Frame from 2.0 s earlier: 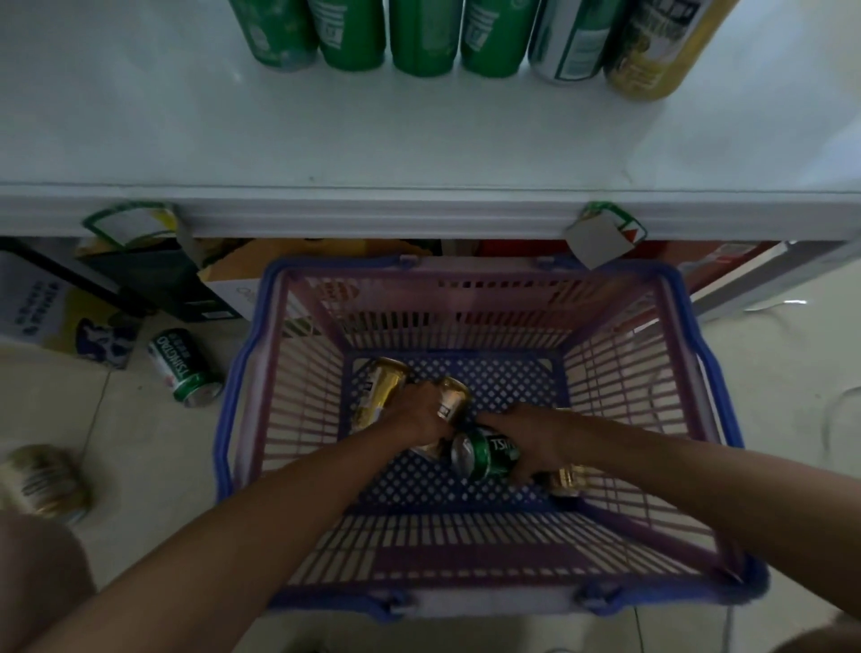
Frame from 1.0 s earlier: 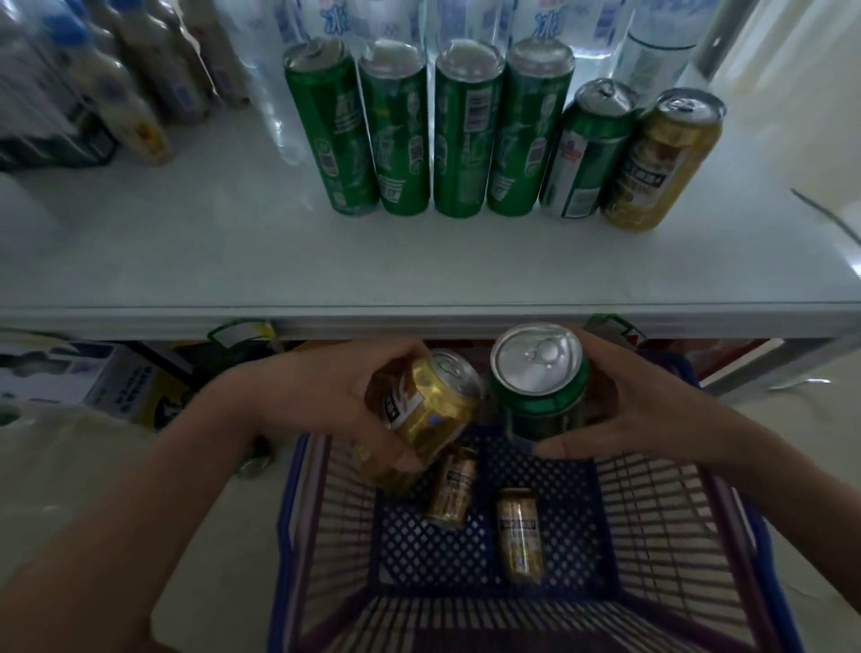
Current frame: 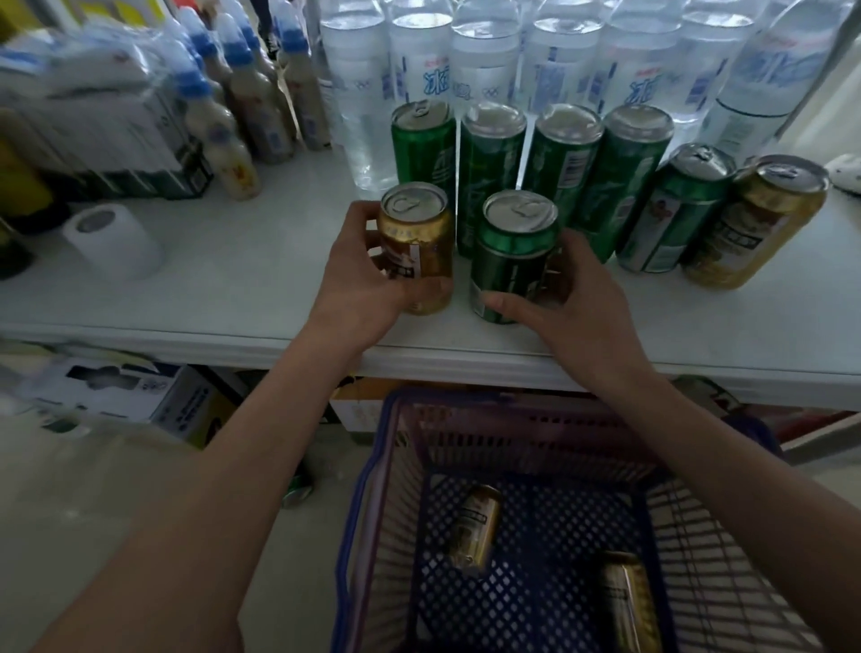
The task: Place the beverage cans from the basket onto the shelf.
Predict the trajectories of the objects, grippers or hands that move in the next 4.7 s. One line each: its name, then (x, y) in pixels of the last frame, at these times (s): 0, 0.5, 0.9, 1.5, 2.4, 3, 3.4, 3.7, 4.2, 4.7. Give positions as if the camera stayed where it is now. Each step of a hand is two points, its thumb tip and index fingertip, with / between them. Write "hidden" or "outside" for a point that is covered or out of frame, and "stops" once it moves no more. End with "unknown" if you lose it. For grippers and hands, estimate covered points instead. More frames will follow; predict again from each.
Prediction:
green beer can: (513, 257) (494, 239) (487, 235) stops
gold beverage can: (475, 528) (475, 528) (475, 528) (475, 528) (504, 540) (507, 531) (528, 492) (544, 443) (573, 344) (578, 267)
gold beverage can: (628, 602) (628, 602) (628, 602) (628, 602) (635, 613) (717, 542) (779, 528) (752, 466) (744, 345) (719, 291)
left hand: (449, 287)/(399, 220) (453, 280)/(418, 238) (438, 307)/(398, 300) (508, 520)/(498, 517) (524, 561)/(505, 532) (527, 548)/(503, 540) (563, 530)/(530, 480) (580, 468)/(543, 427) (598, 361)/(569, 333) (623, 288)/(562, 254)
right hand: (487, 293)/(526, 230) (482, 295)/(509, 244) (522, 308)/(527, 292) (582, 557)/(588, 551) (579, 602)/(594, 526) (615, 534)/(602, 462) (680, 498)/(651, 436) (715, 440)/(676, 404) (730, 401)/(675, 335) (655, 327)/(667, 280)

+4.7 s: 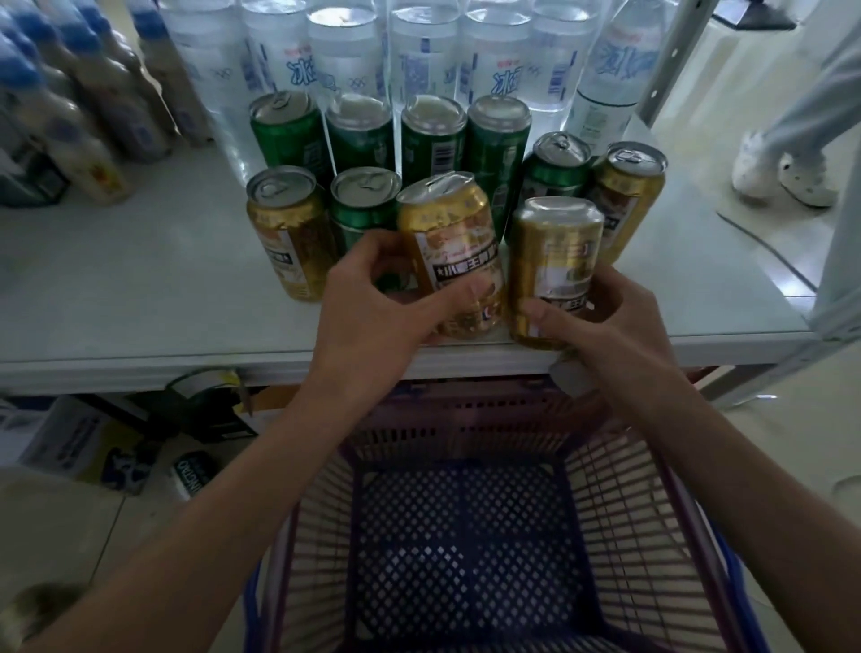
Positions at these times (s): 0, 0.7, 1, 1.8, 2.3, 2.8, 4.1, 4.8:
gold beverage can: (453, 256) (457, 252) (462, 231) stops
gold beverage can: (553, 272) (534, 248) (519, 242) (513, 234) stops
green Tsingtao beer can: (194, 473) (194, 473) (194, 473) (194, 473) (194, 473) hidden (246, 438) (612, 297)
gold beverage can: (40, 613) (40, 613) (40, 613) (40, 613) (40, 613) (40, 613) (151, 475) (457, 354)
left hand: (483, 275)/(432, 245) (486, 301)/(417, 283) (467, 287)/(426, 319) (380, 390)/(335, 404) (154, 446)/(92, 469) (23, 524)/(14, 536) (185, 494)/(175, 505) (474, 416)/(420, 350)
right hand: (524, 309)/(539, 263) (494, 294)/(542, 239) (497, 299)/(537, 239) (445, 371)/(464, 372) (173, 454)/(171, 446) (106, 534)/(114, 525) (226, 515)/(272, 419) (561, 361)/(624, 291)

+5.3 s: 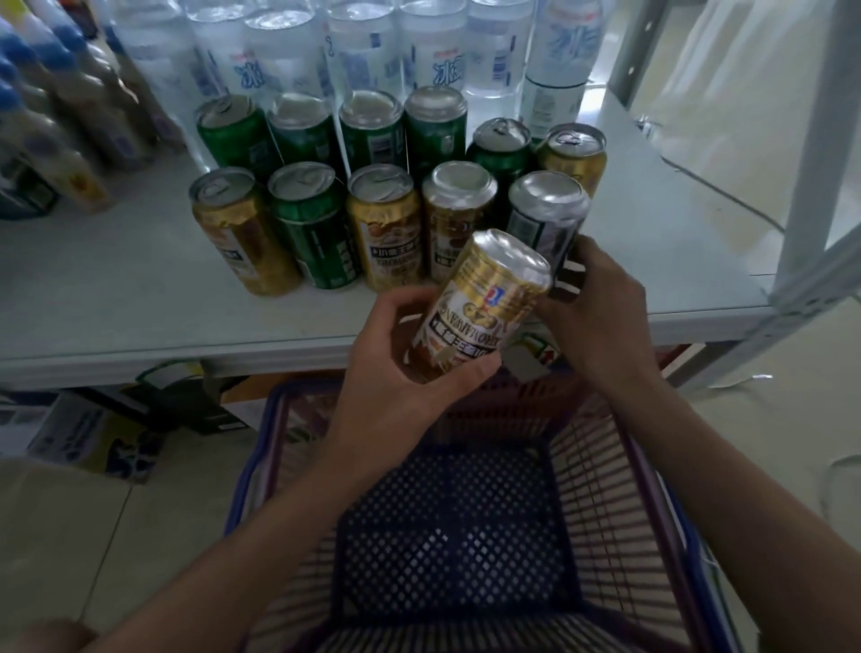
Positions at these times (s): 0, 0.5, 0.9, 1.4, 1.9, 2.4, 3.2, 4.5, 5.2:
green Tsingtao beer can: (543, 222) (549, 219) (599, 229) (529, 207) stops
gold beverage can: (478, 307) (490, 298) (477, 286) (463, 282) (532, 311) (604, 241) (598, 210) (583, 197) (537, 147)
left hand: (492, 359)/(447, 296) (505, 351)/(465, 289) (489, 326)/(452, 273) (484, 299)/(429, 238) (567, 342)/(531, 245) (544, 326)/(542, 264) (508, 316)/(502, 254) (399, 286)/(413, 267) (374, 220)/(386, 168)
right hand: (516, 288)/(546, 243) (540, 272)/(561, 234) (557, 242)/(627, 185) (575, 220)/(618, 154) (519, 399)/(509, 320) (558, 298)/(592, 262) (555, 266)/(606, 228) (511, 263)/(633, 202) (434, 231)/(440, 163)

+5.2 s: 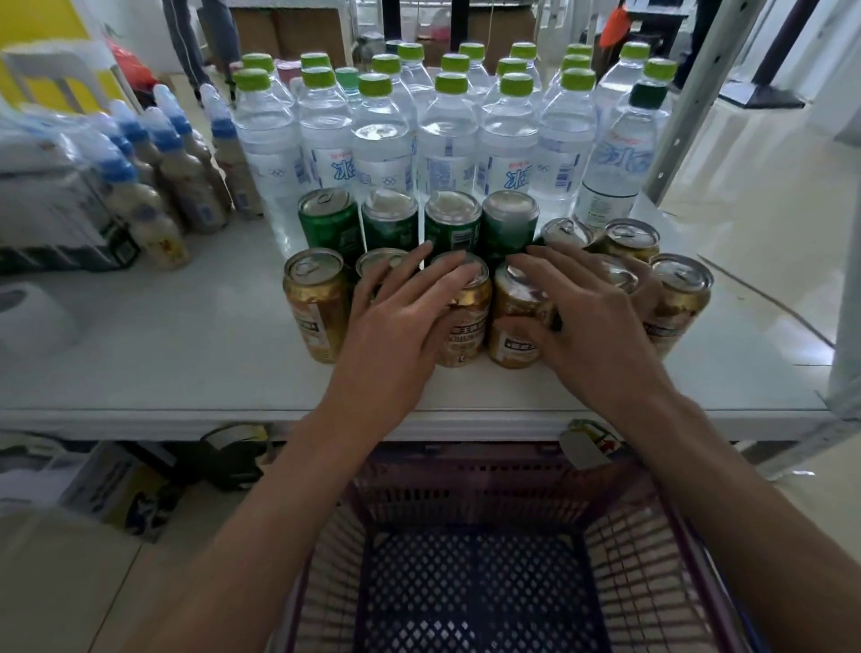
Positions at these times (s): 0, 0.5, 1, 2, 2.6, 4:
gold beverage can: (519, 314) (524, 315) (523, 320) (520, 352) (535, 326) (527, 310)
green Tsingtao beer can: (608, 285) (589, 320) (592, 314) (604, 295) stops
left hand: (456, 307)/(470, 262) (435, 309)/(423, 258) (484, 331)/(490, 266) (523, 352)/(483, 307) (521, 364)/(535, 302) (409, 321)/(403, 252)
right hand: (505, 318)/(514, 258) (572, 336)/(575, 254) (510, 348)/(509, 254) (535, 400)/(528, 319) (517, 365)/(553, 387) (669, 269)/(676, 262)

